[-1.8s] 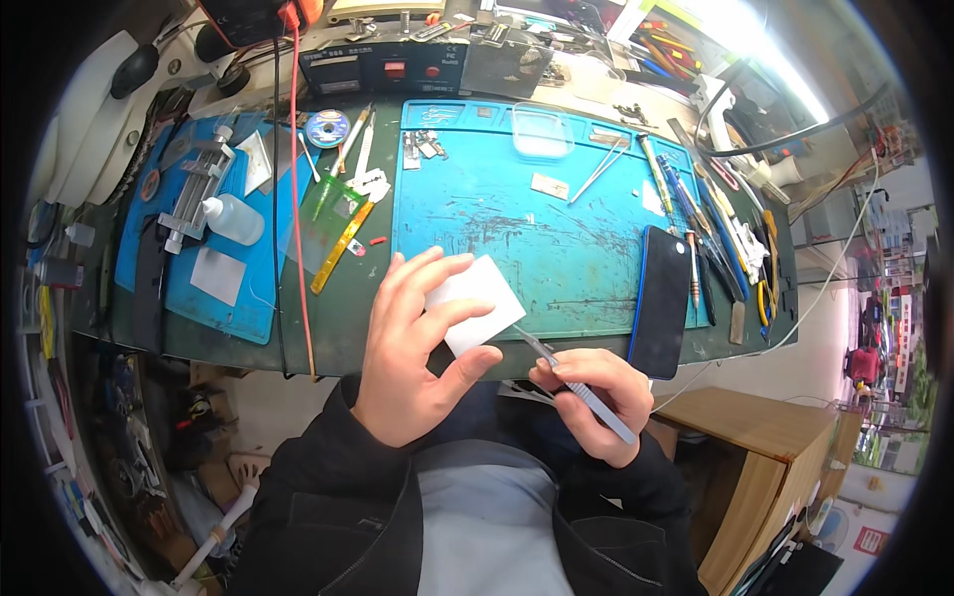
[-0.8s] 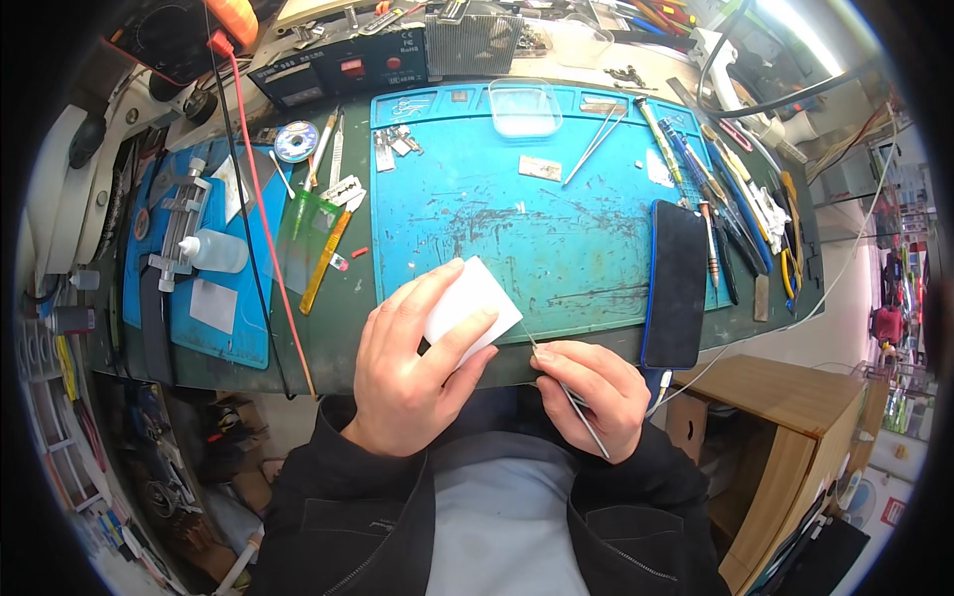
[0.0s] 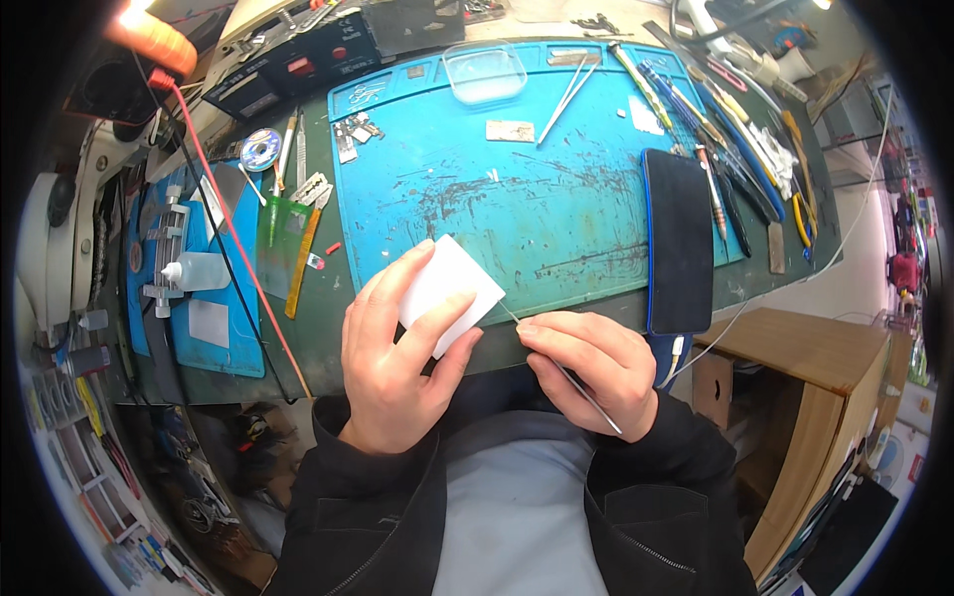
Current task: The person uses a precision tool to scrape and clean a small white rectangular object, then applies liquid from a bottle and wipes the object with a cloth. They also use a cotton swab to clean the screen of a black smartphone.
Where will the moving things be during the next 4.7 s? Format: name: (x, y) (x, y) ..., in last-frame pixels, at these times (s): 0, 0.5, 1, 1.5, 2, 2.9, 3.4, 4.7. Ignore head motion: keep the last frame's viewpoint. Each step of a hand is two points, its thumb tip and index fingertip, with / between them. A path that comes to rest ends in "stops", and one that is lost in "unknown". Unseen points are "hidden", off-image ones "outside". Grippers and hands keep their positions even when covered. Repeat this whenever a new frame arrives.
white foam block: (452, 292) (445, 292) (444, 293) (442, 291) (438, 281) (446, 251) stops
metal scalpel: (565, 374) (562, 375) (560, 371) (557, 376) (597, 378) (571, 365) (556, 357) (556, 353)
left hand: (459, 334)/(464, 292) (458, 333)/(461, 292) (459, 329)/(460, 291) (457, 328)/(455, 290) (420, 325)/(441, 249) (459, 318)/(446, 246) (458, 318)/(446, 248) (431, 319)/(447, 243)
right hand: (538, 351)/(528, 328) (531, 352)/(525, 328) (527, 347)/(522, 323) (524, 346)/(522, 326) (566, 356)/(560, 347) unknown

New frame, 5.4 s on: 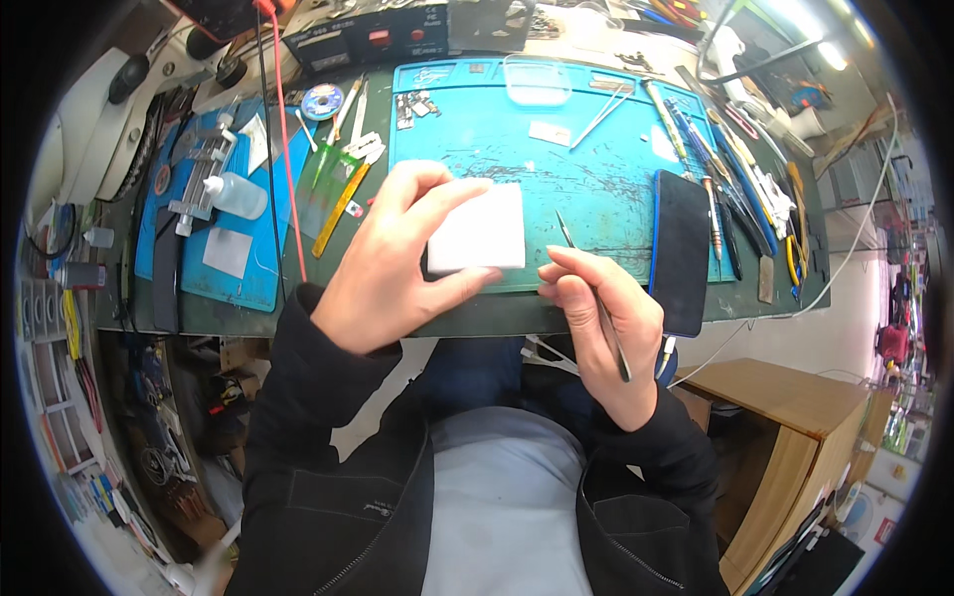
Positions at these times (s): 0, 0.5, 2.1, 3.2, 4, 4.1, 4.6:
white foam block: (475, 228) (501, 269) (427, 179) stops
metal scalpel: (599, 302) (623, 317) (546, 343) (543, 341) (607, 384) (697, 352) (765, 204)
small white foam piece: hidden hidden (507, 272) (506, 272) (489, 262) (485, 265) hidden
left hand: (476, 279)/(481, 185) (499, 307)/(491, 210) (491, 281)/(495, 270) (494, 279)/(492, 277) (477, 273)/(476, 261) (474, 276)/(476, 256) (535, 202)/(543, 193)
right hand: (555, 283)/(553, 253) (562, 297)/(561, 282) (535, 343)/(535, 311) (532, 339)/(531, 311) (580, 353)/(588, 327) (662, 319)/(678, 294) (729, 191)/(719, 160)

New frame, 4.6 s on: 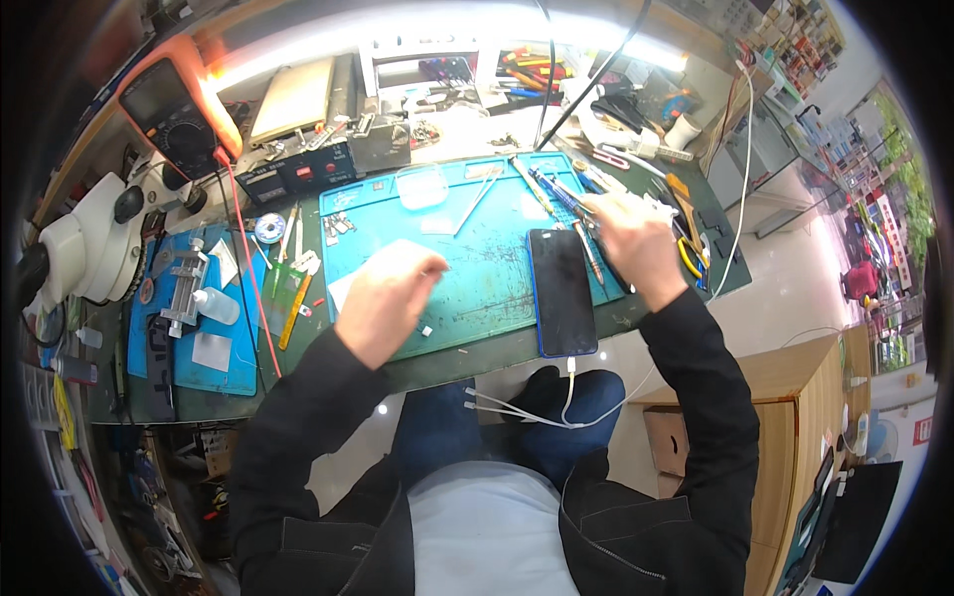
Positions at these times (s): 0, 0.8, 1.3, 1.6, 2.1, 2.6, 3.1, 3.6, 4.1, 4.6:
metal scalpel: (623, 223) (635, 258) stops
metal tweezers: (475, 204) (529, 302) (516, 317) (519, 316) (523, 313) (520, 313) (516, 315) (516, 317) (633, 344) (610, 364)
small white foam piece: (426, 331) (426, 331) (459, 292) (461, 291) (463, 290) (460, 294) (456, 297) (456, 295) (578, 318) (560, 332)
left hand: (434, 282)/(440, 274) (427, 342)/(425, 331) (421, 331)/(416, 325) (420, 330)/(417, 325) (421, 326)/(417, 321) (423, 324)/(422, 315) (421, 323)/(422, 315) (420, 322)/(420, 316) (412, 324)/(420, 312) (524, 371)/(541, 325)
right hand: (607, 224)/(590, 201) (518, 312)/(501, 292) (502, 320)/(495, 298) (502, 317)/(497, 298) (507, 314)/(504, 294) (505, 315)/(500, 296) (498, 320)/(495, 298) (500, 317)/(493, 301) (619, 340)/(613, 331) (595, 356)/(593, 345)

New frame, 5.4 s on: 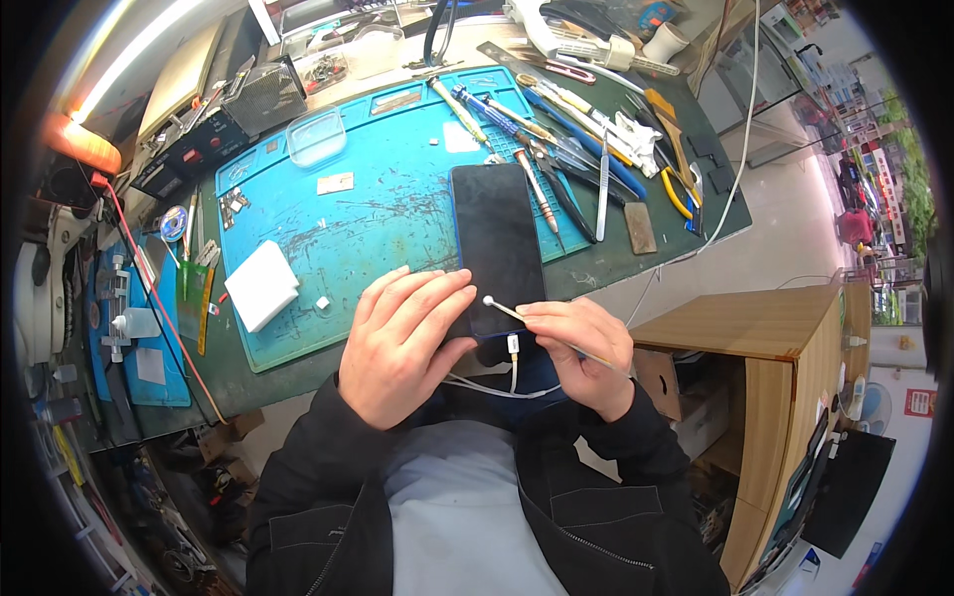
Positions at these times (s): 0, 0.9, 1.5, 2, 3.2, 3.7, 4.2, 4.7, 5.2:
white foam block: (261, 285) (261, 285) (261, 285) (261, 285) (261, 285) (267, 267) (302, 208) (313, 205) (324, 212)
metal tweezers: (559, 338) (587, 301) (499, 358) (576, 341) (648, 304) (649, 310) (427, 169) hidden hidden
small white foam piece: (487, 299) (539, 291) (399, 328) hidden hidden hidden hidden hidden hidden
left hand: (461, 342)/(468, 291) (314, 313)/(310, 294) (384, 311)/(409, 306) (236, 202)/(241, 177) (234, 174)/(232, 162) (285, 293)/(267, 212) (290, 188)/(334, 170) (327, 236)/(317, 181) (322, 248)/(310, 218)
right hand: (540, 324)/(537, 308) (608, 300)/(578, 285) (461, 358)/(446, 344) (550, 338)/(549, 319) (646, 300)/(637, 280) (632, 306)/(637, 283) (449, 231)/(434, 198) (354, 225)/(337, 184) (350, 224)/(330, 199)

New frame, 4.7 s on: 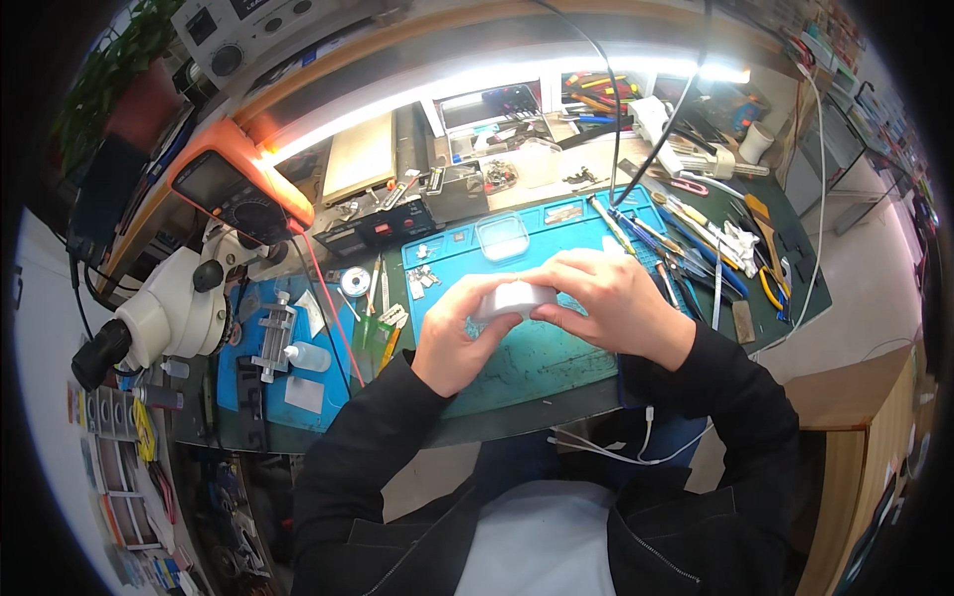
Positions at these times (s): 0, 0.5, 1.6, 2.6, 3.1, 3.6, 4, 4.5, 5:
white foam block: (514, 298) (523, 304) (524, 321) (395, 260) (364, 254) (382, 258) (401, 255) (465, 284) (491, 330)
metal scalpel: (717, 291) (717, 291) (717, 291) (717, 272) (754, 263) (763, 318) (756, 310) (746, 313) (746, 314)
left hand: (514, 322)/(510, 277) (510, 330)/(503, 305) (499, 326)/(492, 302) (382, 246)/(382, 207) (351, 247)/(355, 212) (371, 258)/(389, 224) (382, 240)/(404, 222) (484, 301)/(465, 249) (497, 355)/(500, 285)
right hand: (542, 316)/(532, 284) (540, 316)/(529, 295) (533, 313)/(517, 283) (712, 296)/(722, 275) (747, 298)/(743, 268) (755, 303)/(762, 291) (752, 298)/(752, 285) (743, 298)/(742, 291) (742, 298)/(741, 292)

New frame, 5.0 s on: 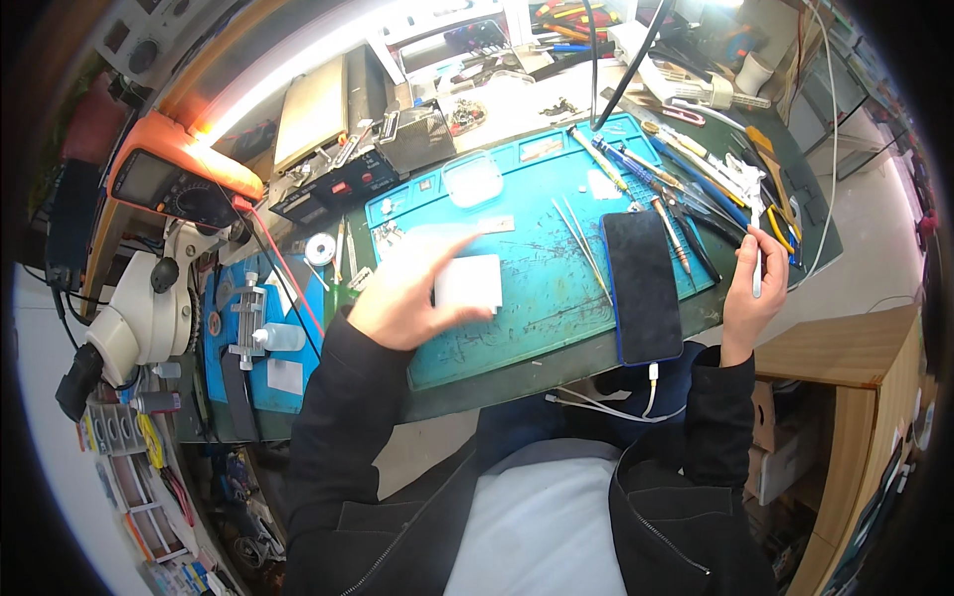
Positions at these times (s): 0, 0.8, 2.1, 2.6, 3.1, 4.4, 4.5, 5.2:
white foam block: (468, 285) (471, 288) (468, 336) (472, 340) (473, 341) hidden hidden (474, 339)
metal scalpel: (757, 256) (760, 260) (555, 396) (533, 393) (532, 383) stops
left hand: (480, 311)/(476, 232) (468, 327)/(489, 244) (488, 370)/(454, 302) (485, 368)/(460, 308) (488, 372)/(460, 311) unknown
right hand: (752, 239)/(750, 231) (754, 240)/(755, 223) (545, 404)/(544, 378) (535, 404)/(527, 385) (534, 406)/(528, 385) (543, 402)/(530, 381) stops

